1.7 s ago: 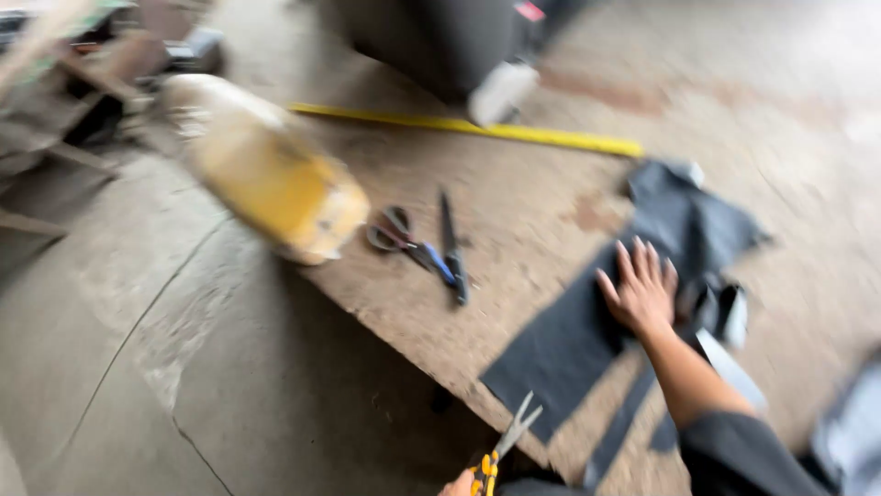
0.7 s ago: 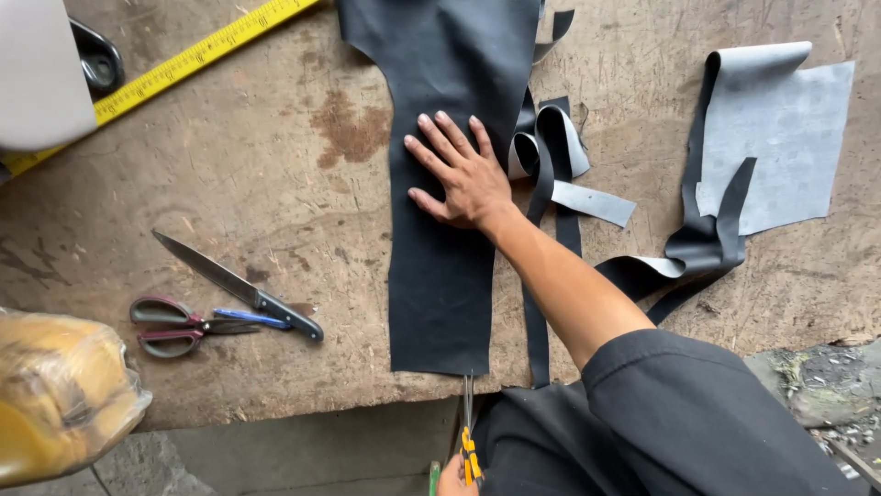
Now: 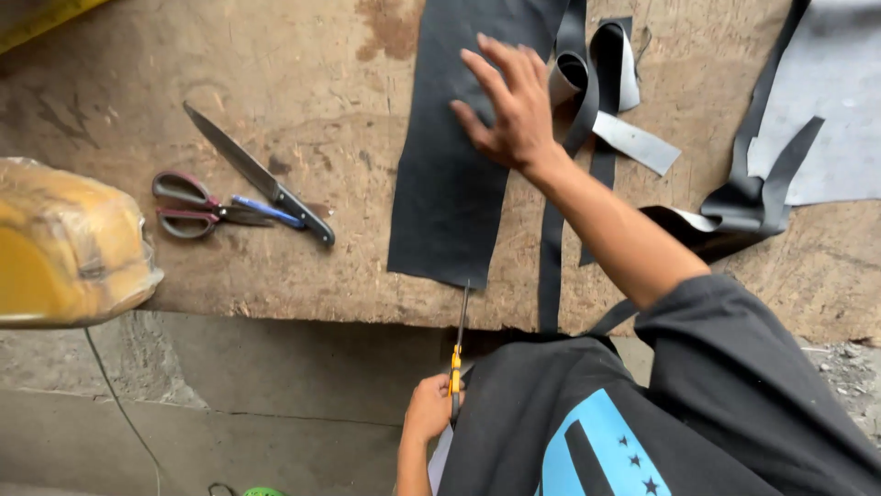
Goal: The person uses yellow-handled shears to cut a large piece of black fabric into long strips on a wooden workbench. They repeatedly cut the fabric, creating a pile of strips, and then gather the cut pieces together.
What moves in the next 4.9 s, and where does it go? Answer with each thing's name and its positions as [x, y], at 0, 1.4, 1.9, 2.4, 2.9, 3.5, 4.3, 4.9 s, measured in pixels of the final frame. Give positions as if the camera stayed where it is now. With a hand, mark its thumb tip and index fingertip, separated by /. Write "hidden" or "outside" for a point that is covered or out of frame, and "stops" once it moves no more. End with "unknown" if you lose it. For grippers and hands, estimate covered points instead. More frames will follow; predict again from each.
yellow-handled shears: [456, 358] [457, 340] [460, 322] [464, 302] [468, 282] [473, 292] [489, 284] [491, 288]
large black fabric piece with grey backing: [461, 124] [468, 126] [470, 115] [475, 110] [475, 104] [480, 105] [498, 121] [500, 142]
left hand: [464, 397]/[465, 391] [455, 385]/[443, 394] [463, 369]/[457, 376] [471, 351]/[461, 355] [477, 333]/[466, 335] [481, 344]/[475, 348] [496, 337]/[487, 339] [498, 340]/[488, 339]
right hand: [457, 103]/[468, 54] [474, 298]/[486, 239] [478, 290]/[488, 237] [474, 287]/[488, 219] [482, 283]/[500, 208] [484, 258]/[499, 202] [505, 282]/[521, 215] [518, 254]/[540, 194]

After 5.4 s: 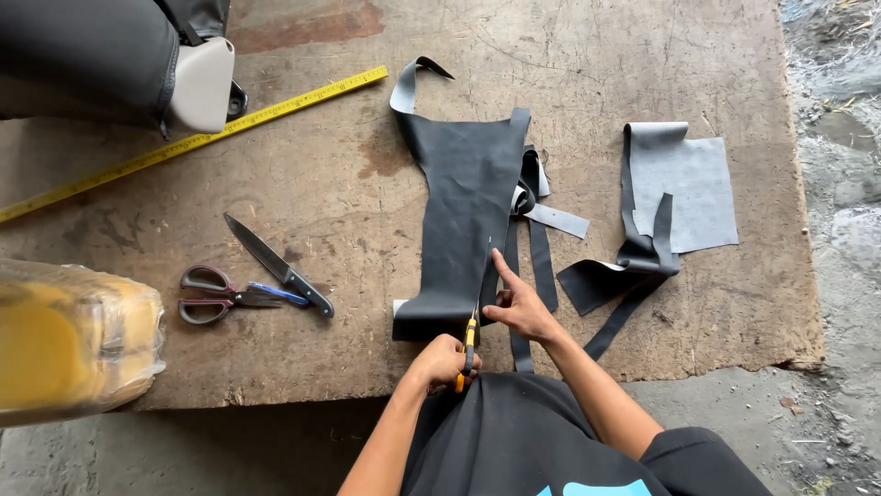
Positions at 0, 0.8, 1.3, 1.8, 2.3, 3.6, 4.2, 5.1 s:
yellow-handled shears: [472, 325] [481, 313] [493, 324] [496, 320] [504, 321] [509, 329] [522, 331] [522, 317]
large black fabric piece with grey backing: [465, 220] [465, 225] [480, 229] [486, 239] [491, 246] [493, 264] [504, 271] [499, 275]
left hand: [483, 365]/[474, 370] [493, 358]/[488, 363] [497, 373]/[494, 375] [502, 369]/[501, 362] [512, 374]/[511, 374] [515, 375]/[516, 372] [521, 378]/[522, 374] [529, 368]/[527, 359]
right hand: [486, 310]/[493, 249] [491, 303]/[502, 244] [514, 249]/[534, 208] [511, 276]/[525, 221] [512, 300]/[541, 235] [525, 308]/[551, 245] [564, 275]/[579, 231] [552, 300]/[566, 247]

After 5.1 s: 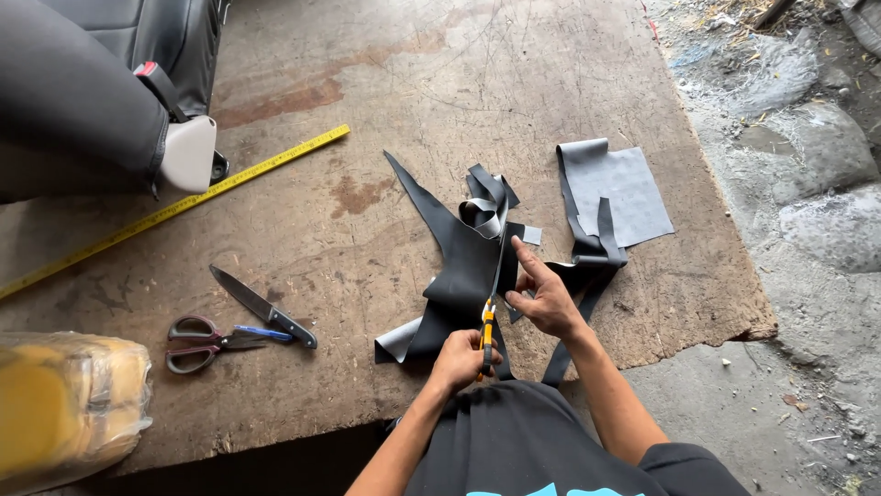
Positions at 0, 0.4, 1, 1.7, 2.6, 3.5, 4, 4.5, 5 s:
yellow-handled shears: [489, 313] [488, 308] [393, 332] [382, 350] [412, 376] [406, 396] [416, 365] stops
large black fabric piece with grey backing: [463, 278] [461, 280] [464, 285] [382, 196] [396, 206] [391, 200] [388, 198] [388, 201] [386, 205]
left hand: [501, 359]/[500, 352] [500, 353]/[500, 350] [418, 354]/[414, 352] [408, 371]/[407, 370] [427, 407]/[421, 414] [416, 436]/[415, 443] [434, 402]/[434, 406] stops
right hand: [513, 294]/[517, 244] [509, 301]/[511, 248] [490, 269]/[510, 248] [460, 125]/[476, 111] [435, 312]/[442, 297] [430, 303]/[437, 275] [420, 302]/[413, 265] [417, 305]/[418, 270] [413, 314]/[414, 270]

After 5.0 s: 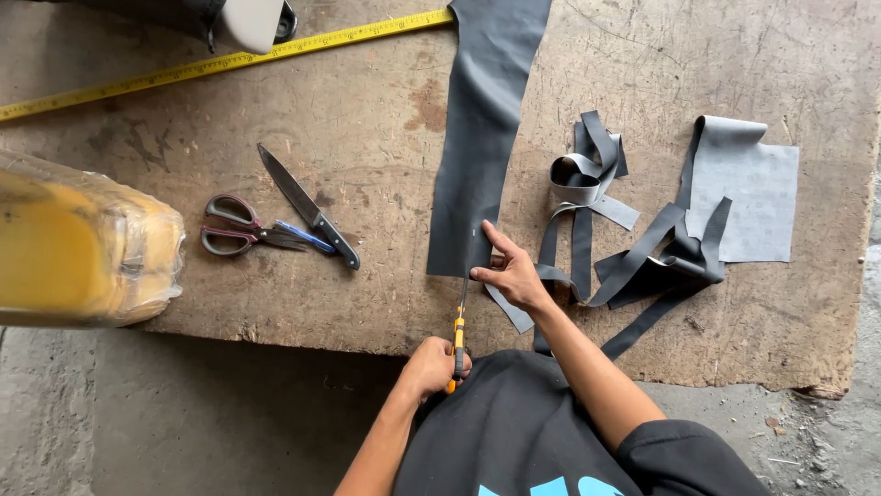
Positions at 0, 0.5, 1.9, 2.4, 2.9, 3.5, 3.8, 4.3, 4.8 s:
yellow-handled shears: [460, 321] [466, 315] [475, 309] [478, 304] [483, 303] [493, 298] [495, 295] [500, 308] [505, 305]
large black fabric piece with grey backing: [479, 138] [484, 143] [491, 166] [497, 173] [502, 184] [504, 193] [502, 204] [500, 212] [500, 219]
left hand: [473, 367]/[467, 376] [479, 359]/[473, 364] [479, 356]/[478, 361] [481, 348]/[481, 353] [484, 350]/[482, 353] [492, 348]/[493, 352] [496, 343]/[495, 345] [500, 355]/[501, 358] [507, 347]/[508, 353]
right hand: [473, 272]/[486, 223] [475, 289]/[491, 229] [493, 261]/[505, 219] [493, 280]/[507, 224] [502, 277]/[517, 227] [506, 272]/[525, 217] [504, 292]/[524, 229] [520, 255]/[531, 207] [518, 282]/[538, 220]

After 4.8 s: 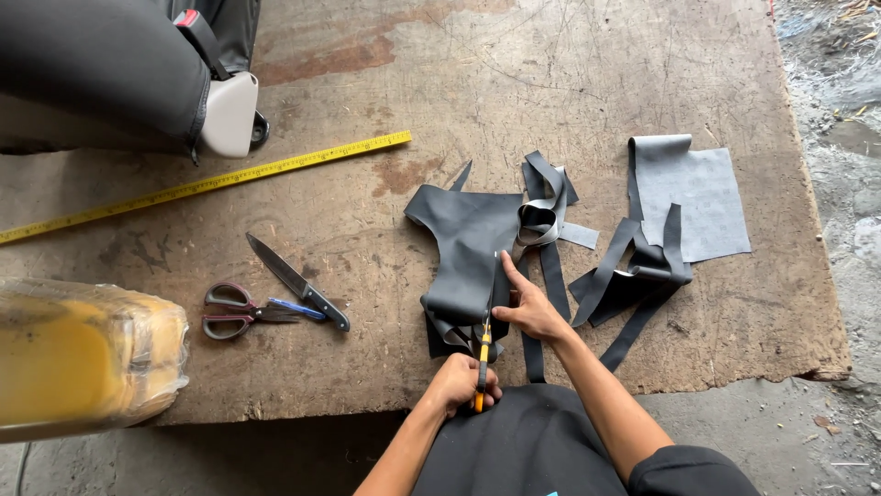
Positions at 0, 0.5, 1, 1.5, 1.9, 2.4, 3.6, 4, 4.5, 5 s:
yellow-handled shears: [486, 338] [488, 342] [493, 335] [491, 330] [498, 334] [498, 324] [437, 332] [435, 333] [455, 342] [478, 349]
large black fabric piece with grey backing: [465, 259] [467, 267] [473, 274] [468, 278] [470, 283] [468, 289] [479, 282] [475, 239] [434, 134] [460, 203]
left hand: [495, 378]/[496, 384] [499, 388]/[498, 390] [501, 381]/[502, 383] [503, 377]/[502, 380] [508, 380]/[509, 378] [510, 371]/[510, 367] [456, 371]/[456, 368] [458, 370]/[455, 365] [487, 377]/[474, 368] [496, 389]/[490, 393]
right hand: [492, 313]/[501, 253] [501, 288]/[507, 244] [504, 298]/[516, 236] [503, 302]/[513, 246] [511, 285]/[516, 235] [513, 302]/[521, 244] [524, 267]/[530, 238] [476, 170]/[473, 160] [475, 182]/[470, 175] [490, 273]/[488, 248]

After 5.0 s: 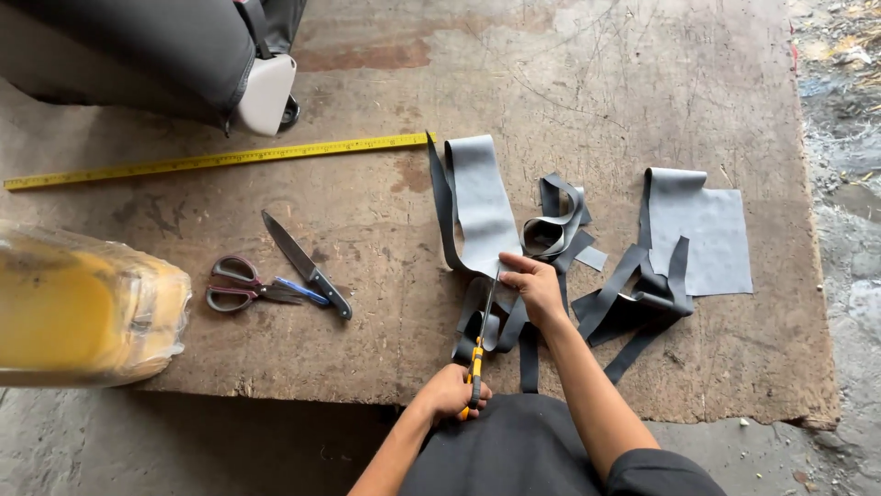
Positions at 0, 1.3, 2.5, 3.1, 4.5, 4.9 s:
large black fabric piece with grey backing: [478, 207] [471, 226] [467, 249] [464, 258] [466, 266] [467, 265]
right hand: [498, 278]/[499, 254] [483, 296]/[489, 245] [474, 301]/[484, 253] [479, 295]/[485, 257] [479, 306]/[487, 257] [478, 306]/[486, 256]

